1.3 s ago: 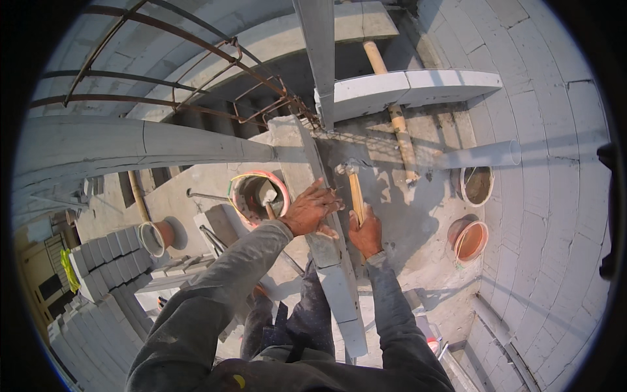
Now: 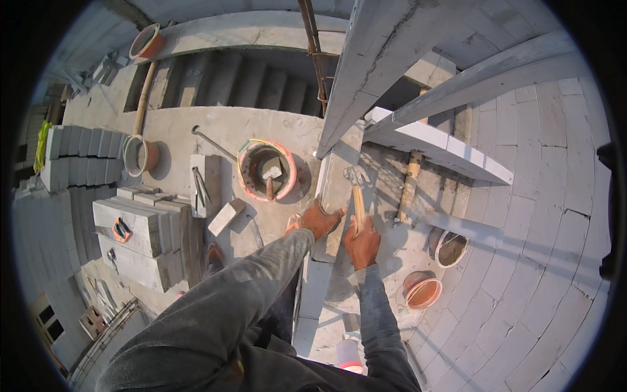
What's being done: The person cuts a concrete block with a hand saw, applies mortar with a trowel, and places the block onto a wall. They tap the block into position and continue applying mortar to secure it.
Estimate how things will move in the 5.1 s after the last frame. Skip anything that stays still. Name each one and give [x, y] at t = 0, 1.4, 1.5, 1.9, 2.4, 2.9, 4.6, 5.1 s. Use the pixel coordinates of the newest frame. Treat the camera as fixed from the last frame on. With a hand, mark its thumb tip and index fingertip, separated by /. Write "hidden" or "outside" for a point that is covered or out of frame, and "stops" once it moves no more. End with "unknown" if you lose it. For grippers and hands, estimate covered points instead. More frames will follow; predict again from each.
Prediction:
claw hammer with wooden handle: [359, 200] [337, 276] [348, 267] [355, 198] [358, 243] [365, 270] [141, 252] [143, 260]
left hand: [344, 211]/[318, 196] [340, 211]/[325, 201] [340, 209]/[325, 196] [344, 212]/[319, 193] [345, 210]/[319, 190] [347, 169]/[317, 150] [172, 320]/[177, 323] [155, 274]/[159, 272]
right hand: [352, 220]/[361, 220] [330, 292]/[337, 295] [339, 282]/[345, 285] [350, 217]/[359, 220] [350, 257]/[355, 264] [354, 284]/[358, 290] [149, 277]/[152, 270] [192, 273]/[197, 267]

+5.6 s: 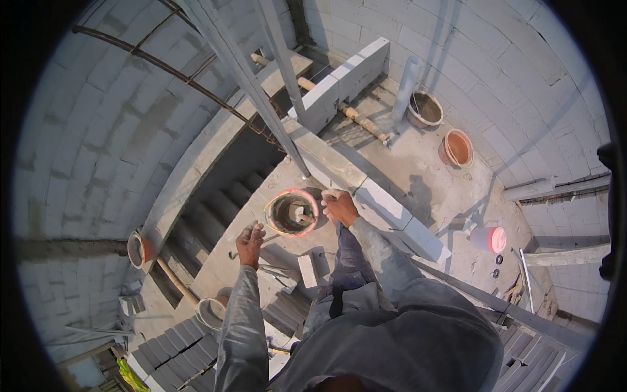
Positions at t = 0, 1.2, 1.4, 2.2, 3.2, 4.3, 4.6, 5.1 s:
thin white string line: hidden hidden [277, 137] [265, 176] [273, 132] [284, 128] [252, 115] [311, 162]
left hand: [256, 225]/[257, 222] [263, 148]/[266, 150] [268, 130]/[271, 135] [259, 171]/[259, 164] [255, 122]/[254, 129] [263, 135]/[266, 138] [254, 114]/[259, 113] [261, 128]/[255, 125]
right hand: [326, 199]/[321, 196] [289, 150]/[289, 147] [283, 133]/[284, 130] [277, 161]/[273, 156] [279, 132]/[283, 136] [299, 111]/[292, 115] [253, 106]/[254, 107] [324, 175]/[322, 171]

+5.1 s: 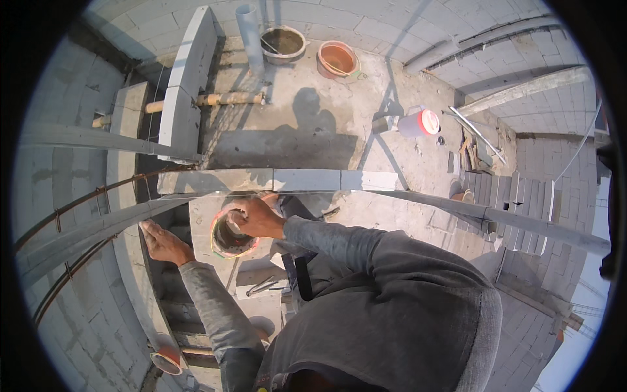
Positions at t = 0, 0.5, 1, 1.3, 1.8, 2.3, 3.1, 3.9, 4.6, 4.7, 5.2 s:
thin white string line: [214, 209] [300, 203] [364, 200] [412, 188] [400, 212] [415, 193] [419, 210] [426, 209] [425, 210] [424, 210] [430, 192]
left hand: [149, 224]/[142, 221] [164, 213]/[146, 211] [353, 196]/[346, 181] [408, 189]/[404, 180] [405, 210]/[403, 210] [414, 194]/[412, 191] [421, 199]/[423, 192] [429, 218]/[430, 205] [434, 198]/[426, 199] [434, 198]/[425, 201] [439, 192]/[430, 198]
right hand: [236, 215]/[230, 210] [398, 218]/[392, 216] [405, 200]/[405, 199] [425, 192]/[422, 187] [415, 208]/[406, 206] [429, 189]/[423, 194] [435, 208]/[429, 207] [436, 213]/[431, 211] [432, 213]/[428, 212] [434, 214]/[429, 212] [446, 195]/[440, 184]

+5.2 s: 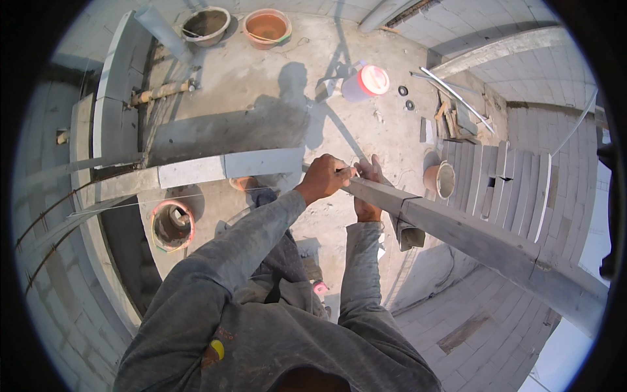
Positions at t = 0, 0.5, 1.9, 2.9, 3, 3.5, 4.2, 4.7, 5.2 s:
thin white string line: [348, 171] [350, 188] [206, 189] [80, 213] [81, 234] [80, 251] [77, 245] [73, 265] [64, 230]
left hand: [355, 171]/[346, 179] [352, 176]/[344, 178] [216, 206]/[216, 199] [95, 219]/[92, 214] [95, 224]/[87, 219] [87, 218]/[78, 217] [79, 202]/[73, 200] [65, 245]/[71, 248] [52, 238]/[55, 238]
right hand: [374, 173]/[371, 158] [367, 213]/[360, 214] [365, 167]/[366, 163] [79, 208]/[82, 200] [69, 239]/[73, 232] [84, 273]/[83, 265] [85, 274]/[84, 269] [83, 281]/[83, 276] [62, 221]/[63, 218]

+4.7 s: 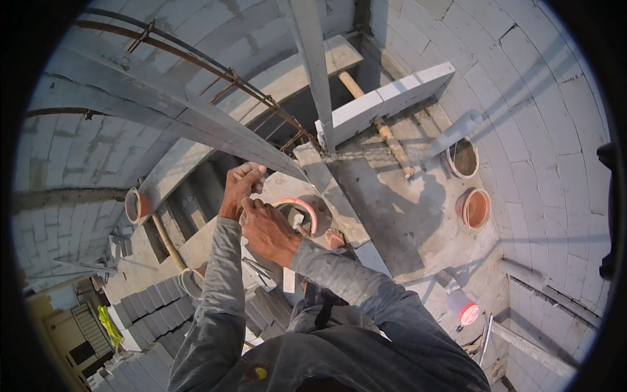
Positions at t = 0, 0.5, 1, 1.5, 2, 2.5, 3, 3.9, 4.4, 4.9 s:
thin white string line: [250, 194] [272, 151] [286, 176] [282, 163] [277, 164] [264, 171] [289, 192] [305, 198] [296, 184] [294, 187]
left hand: [261, 166]/[261, 175] [250, 126]/[251, 129] [261, 162]/[269, 164] [269, 148]/[267, 154] [271, 152]/[264, 155] [227, 163]/[228, 163] [271, 172]/[271, 182] [301, 162]/[294, 163] [285, 144]/[281, 142] [271, 149]/[264, 145]
right hand: [248, 226]/[250, 221] [287, 152]/[286, 146] [289, 191]/[293, 191] [294, 168]/[291, 169] [291, 164]/[289, 168] [291, 165]/[291, 166] [311, 205]/[308, 204] [309, 204]/[307, 201] [311, 212]/[310, 209] [318, 219]/[318, 218]

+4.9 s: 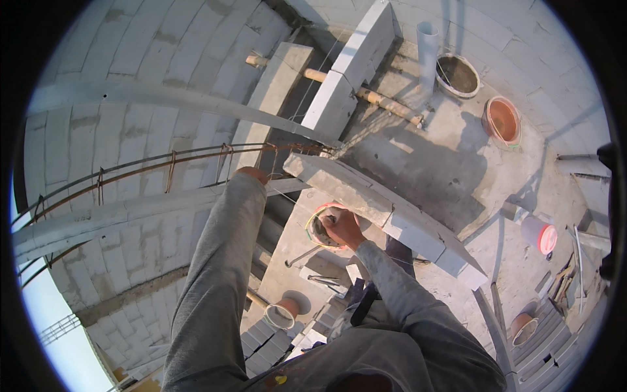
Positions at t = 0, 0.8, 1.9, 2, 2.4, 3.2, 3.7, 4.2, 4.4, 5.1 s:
thin white string line: [294, 201] [308, 212] [311, 217] [312, 217] [317, 215] [415, 277] [486, 310] [502, 323] [489, 306] [502, 306]
left hand: [260, 180]/[255, 179] [269, 173]/[250, 182] [266, 204]/[249, 185] [266, 204]/[250, 184] [268, 199]/[253, 179] [373, 252]/[382, 229] [480, 311]/[483, 301] [495, 309]/[488, 305] [492, 309]/[485, 306] [494, 305]/[488, 301]
right hand: [324, 219]/[326, 217] [350, 243]/[350, 238] [359, 251]/[358, 245] [359, 251]/[358, 246] [361, 253]/[360, 246] [471, 289]/[474, 284] [488, 315]/[489, 314] [513, 340]/[512, 333] [486, 314]/[483, 311] [512, 317]/[507, 308]

